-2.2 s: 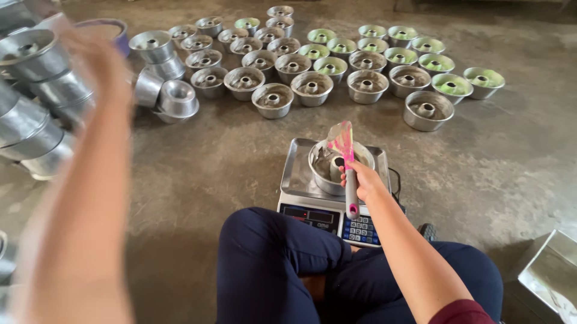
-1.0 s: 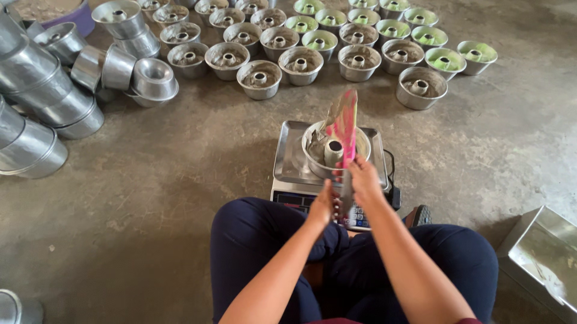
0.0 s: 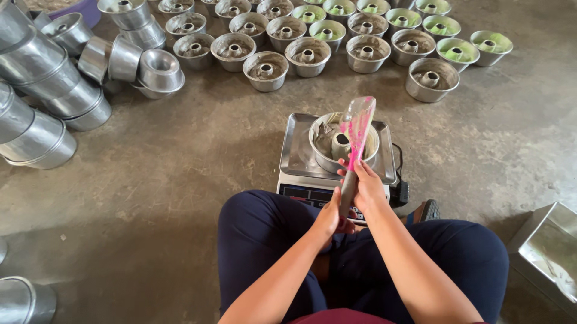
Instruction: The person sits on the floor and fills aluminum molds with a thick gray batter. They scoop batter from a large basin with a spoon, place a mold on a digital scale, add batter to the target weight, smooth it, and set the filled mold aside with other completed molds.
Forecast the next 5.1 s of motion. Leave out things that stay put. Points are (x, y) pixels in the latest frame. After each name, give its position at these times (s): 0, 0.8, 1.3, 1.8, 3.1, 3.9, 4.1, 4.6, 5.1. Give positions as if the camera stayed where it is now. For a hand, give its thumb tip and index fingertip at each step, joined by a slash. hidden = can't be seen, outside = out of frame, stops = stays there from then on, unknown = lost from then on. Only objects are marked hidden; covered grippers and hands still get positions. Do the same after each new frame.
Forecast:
pink spatula with gray handle: (354, 157) (346, 158) (363, 158) (477, 181) (534, 260) (533, 248) stops
checkered cloth rag: hidden hidden hidden hidden (472, 319) (472, 319) (472, 319) (470, 269) (467, 212)
left hand: (334, 189)/(352, 206) (327, 178)/(347, 202) (335, 175)/(346, 192) (412, 168)/(414, 184) (500, 207)/(514, 226) (495, 206)/(513, 225) (492, 206)/(513, 224) (490, 204)/(515, 220) (446, 198)/(451, 193)
right hand: (358, 160)/(349, 155) (352, 162)/(342, 160) (355, 163)/(349, 173) (459, 182)/(451, 188) (532, 285)/(495, 270) (510, 263)/(490, 262) (509, 285)/(490, 279) (454, 301)/(455, 295) (474, 216)/(470, 211)

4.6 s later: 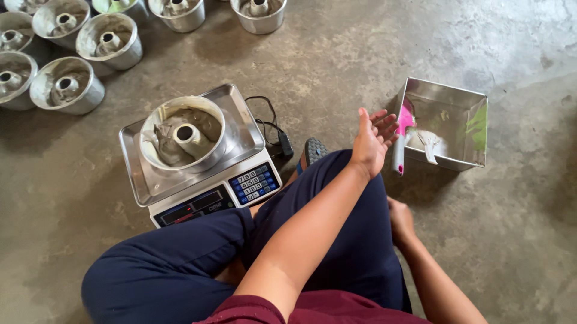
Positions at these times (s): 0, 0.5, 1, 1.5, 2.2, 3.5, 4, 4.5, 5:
checkered cloth rag: (367, 183) (336, 141) (245, 189) (209, 189) (250, 183) (404, 173) (398, 169) (412, 175) (405, 166)
left hand: (360, 112)/(385, 112) (320, 132)/(324, 123) (249, 178)/(225, 163) (206, 179)/(213, 176) (249, 184)/(230, 173) (421, 174)/(418, 168) (409, 167)/(408, 174) (402, 151)/(414, 160) (411, 159)/(405, 157)
right hand: (377, 203)/(377, 196) (343, 142)/(339, 138) (248, 156)/(238, 168) (221, 195)/(220, 183) (258, 160)/(256, 180) (404, 202)/(414, 178) (405, 193)/(408, 173) (419, 195)/(434, 172) (408, 192)/(414, 162)

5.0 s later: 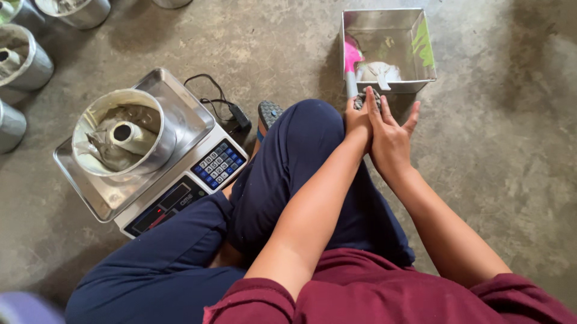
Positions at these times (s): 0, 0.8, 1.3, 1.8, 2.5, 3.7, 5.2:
checkered cloth rag: (367, 100) (365, 115) (394, 145) hidden hidden hidden hidden
purple basin of gray batter: (25, 310) (25, 310) (25, 310) outside outside outside (247, 15)
left hand: (372, 93)/(366, 93) (381, 116)/(400, 116) (164, 214)/(176, 195) outside outside outside/(3, 173) (101, 204)/(124, 209)
right hand: (375, 124)/(373, 91) (375, 113)/(372, 113) (382, 108)/(388, 111) (232, 116)/(230, 110) (73, 286)/(83, 293) (69, 39)/(88, 64) (324, 40)/(312, 54)

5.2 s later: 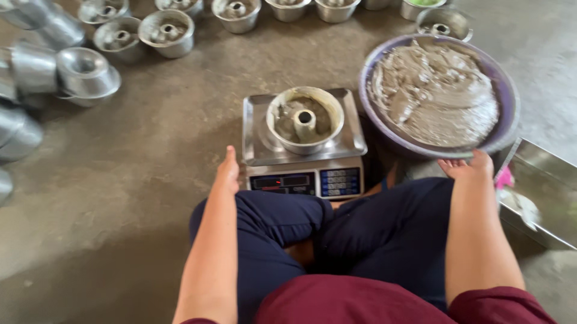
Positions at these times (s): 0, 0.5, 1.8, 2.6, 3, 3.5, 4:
white plastic spoon: (525, 209) (518, 204) (459, 147) (319, 124) (324, 92) (476, 143) (475, 142)
left hand: (230, 143)/(234, 155) (227, 142)/(233, 148) (248, 130)/(254, 125) (239, 144)/(250, 136) (241, 145)/(250, 137) (241, 144)/(250, 135) (248, 144)/(250, 136)
right hand: (476, 147)/(455, 150) (522, 214)/(529, 213) (479, 155)/(479, 153) (341, 139)/(339, 135) (346, 118)/(339, 118) (504, 169)/(498, 156) (497, 166)/(492, 155)

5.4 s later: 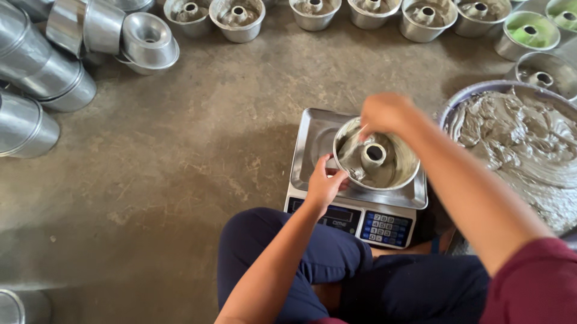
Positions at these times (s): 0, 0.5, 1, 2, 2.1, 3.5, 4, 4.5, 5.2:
aluminum ring mold with gray batter: (375, 155) (370, 155) (361, 156) (351, 152) (350, 152) (352, 152) (355, 153) (355, 147) (356, 147)
white plastic spoon: (355, 148) (368, 123) (335, 135) (342, 127) (345, 128) (377, 139) (396, 162) (383, 186) (410, 192)
left hand: (342, 171)/(334, 156) (333, 164)/(330, 157) (323, 139)/(324, 134) (316, 141)/(314, 135) (311, 141)/(308, 136) (315, 162)/(304, 154) (323, 182)/(321, 176) (330, 164)/(326, 166) (329, 163)/(326, 165)
right hand: (363, 142)/(364, 129) (378, 105)/(387, 98) (340, 123)/(349, 112) (360, 124)/(361, 118) (360, 120)/(360, 119) (397, 146)/(396, 141) (424, 178)/(422, 172) (411, 209)/(402, 193) (446, 211)/(441, 196)

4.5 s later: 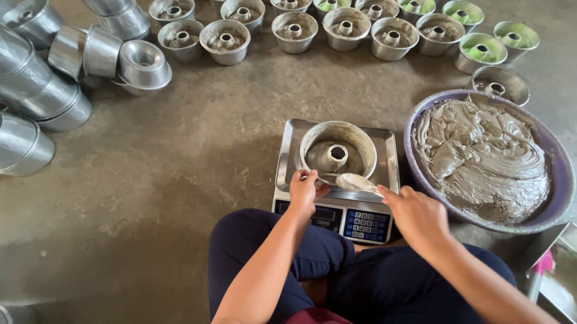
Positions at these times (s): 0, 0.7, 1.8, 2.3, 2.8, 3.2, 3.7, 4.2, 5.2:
aluminum ring mold with gray batter: (337, 154) (338, 154) (362, 159) (364, 159) (348, 154) (347, 155) (348, 154) (212, 153) (277, 48)
white plastic spoon: (362, 184) (388, 189) (404, 185) (385, 207) (345, 168) (349, 168) (353, 167) (446, 118) (503, 152)
left hand: (315, 170)/(311, 172) (314, 169)/(312, 172) (351, 180)/(343, 176) (356, 180)/(347, 177) (319, 167)/(320, 168) (319, 166)/(319, 168) (323, 168)/(319, 168) (195, 186)/(192, 185) (279, 92)/(266, 85)
right hand: (388, 203)/(380, 190) (419, 204)/(414, 191) (425, 194)/(425, 196) (409, 217)/(403, 229) (369, 189)/(373, 187) (377, 192)/(379, 189) (379, 189)/(380, 185) (440, 152)/(427, 154) (491, 180)/(476, 176)

